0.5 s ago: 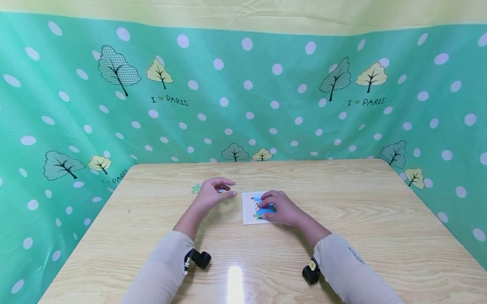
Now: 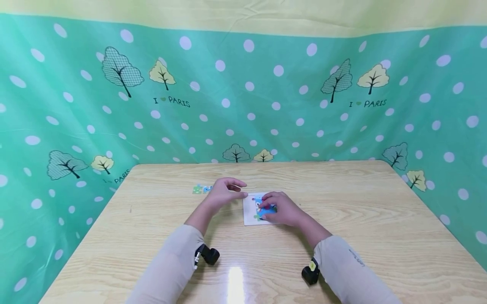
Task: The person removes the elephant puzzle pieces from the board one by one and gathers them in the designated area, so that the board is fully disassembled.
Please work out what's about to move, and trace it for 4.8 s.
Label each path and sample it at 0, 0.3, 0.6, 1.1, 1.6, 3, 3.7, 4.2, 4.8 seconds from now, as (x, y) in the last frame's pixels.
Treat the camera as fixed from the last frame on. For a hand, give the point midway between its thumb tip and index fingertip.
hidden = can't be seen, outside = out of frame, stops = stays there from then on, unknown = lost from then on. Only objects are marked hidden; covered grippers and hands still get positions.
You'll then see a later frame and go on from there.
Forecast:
light blue puzzle piece with pink patch: (258, 198) (258, 198) (258, 198) (260, 197) (260, 197) (260, 196) (258, 194) (255, 192) (245, 192)
left hand: (243, 191) (248, 195) (250, 199) (253, 201) (251, 203) (251, 201) (249, 195) (245, 196) (236, 196)
right hand: (258, 214) (259, 212) (262, 207) stops

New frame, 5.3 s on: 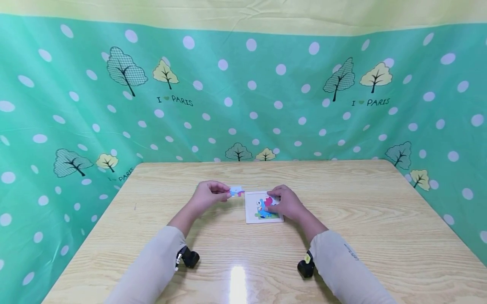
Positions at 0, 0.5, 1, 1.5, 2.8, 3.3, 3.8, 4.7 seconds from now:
light blue puzzle piece with pink patch: (237, 191) (223, 193) (211, 194) (199, 197) (196, 198) stops
left hand: (227, 195) (214, 196) (200, 198) (190, 200) (185, 200) (191, 196) (202, 194) (223, 196)

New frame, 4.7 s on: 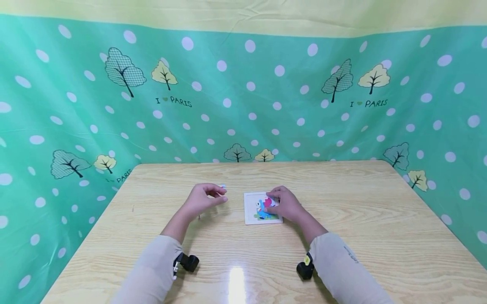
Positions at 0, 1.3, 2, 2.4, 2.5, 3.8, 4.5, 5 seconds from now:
blue puzzle piece with elephant face: (260, 205) (260, 205) (260, 205) (260, 206) (260, 206) (260, 203) (256, 198) (251, 198)
left hand: (222, 197) (258, 205) (260, 211) (260, 211) (260, 211) (260, 208) (254, 200) (250, 199)

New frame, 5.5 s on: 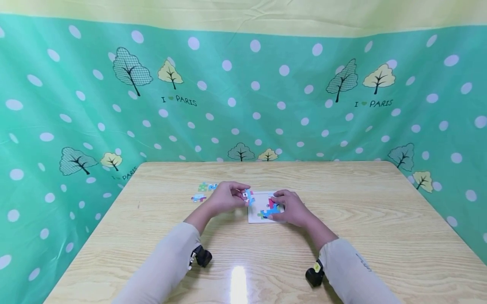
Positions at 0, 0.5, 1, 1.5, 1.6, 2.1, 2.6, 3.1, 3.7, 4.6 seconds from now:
blue puzzle piece with elephant face: (248, 197) (239, 197) (225, 198) (220, 201) (219, 201) (217, 200) (213, 198) stops
left hand: (246, 198) (236, 197) (222, 199) (215, 204) (214, 204) (211, 202) (206, 200) (206, 199) (213, 195) (228, 196)

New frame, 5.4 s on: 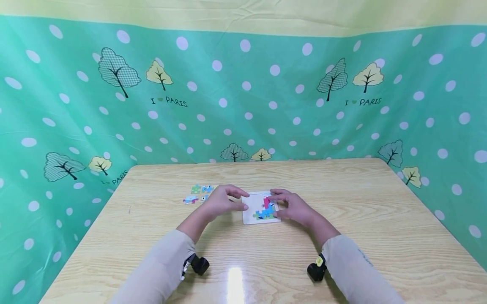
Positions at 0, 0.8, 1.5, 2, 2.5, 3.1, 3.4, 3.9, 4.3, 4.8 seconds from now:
blue and green puzzle piece with elephant legs: (261, 215) (261, 214) (262, 214) (262, 215) (258, 216) (248, 216) (241, 211) (233, 207) (225, 204) (219, 200)
left hand: (245, 203) (259, 217) (256, 218) (256, 219) (253, 219) (241, 219) (235, 215) (226, 211) (218, 208) (212, 203)

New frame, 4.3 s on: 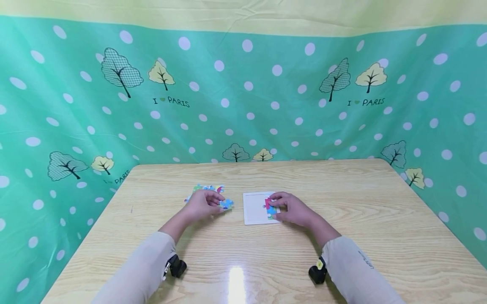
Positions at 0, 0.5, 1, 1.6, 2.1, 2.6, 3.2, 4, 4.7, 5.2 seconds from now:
left hand: (220, 208) (214, 203) (213, 201) (214, 200) (212, 194) (214, 191) (226, 192) (244, 193) (261, 200) (265, 205)

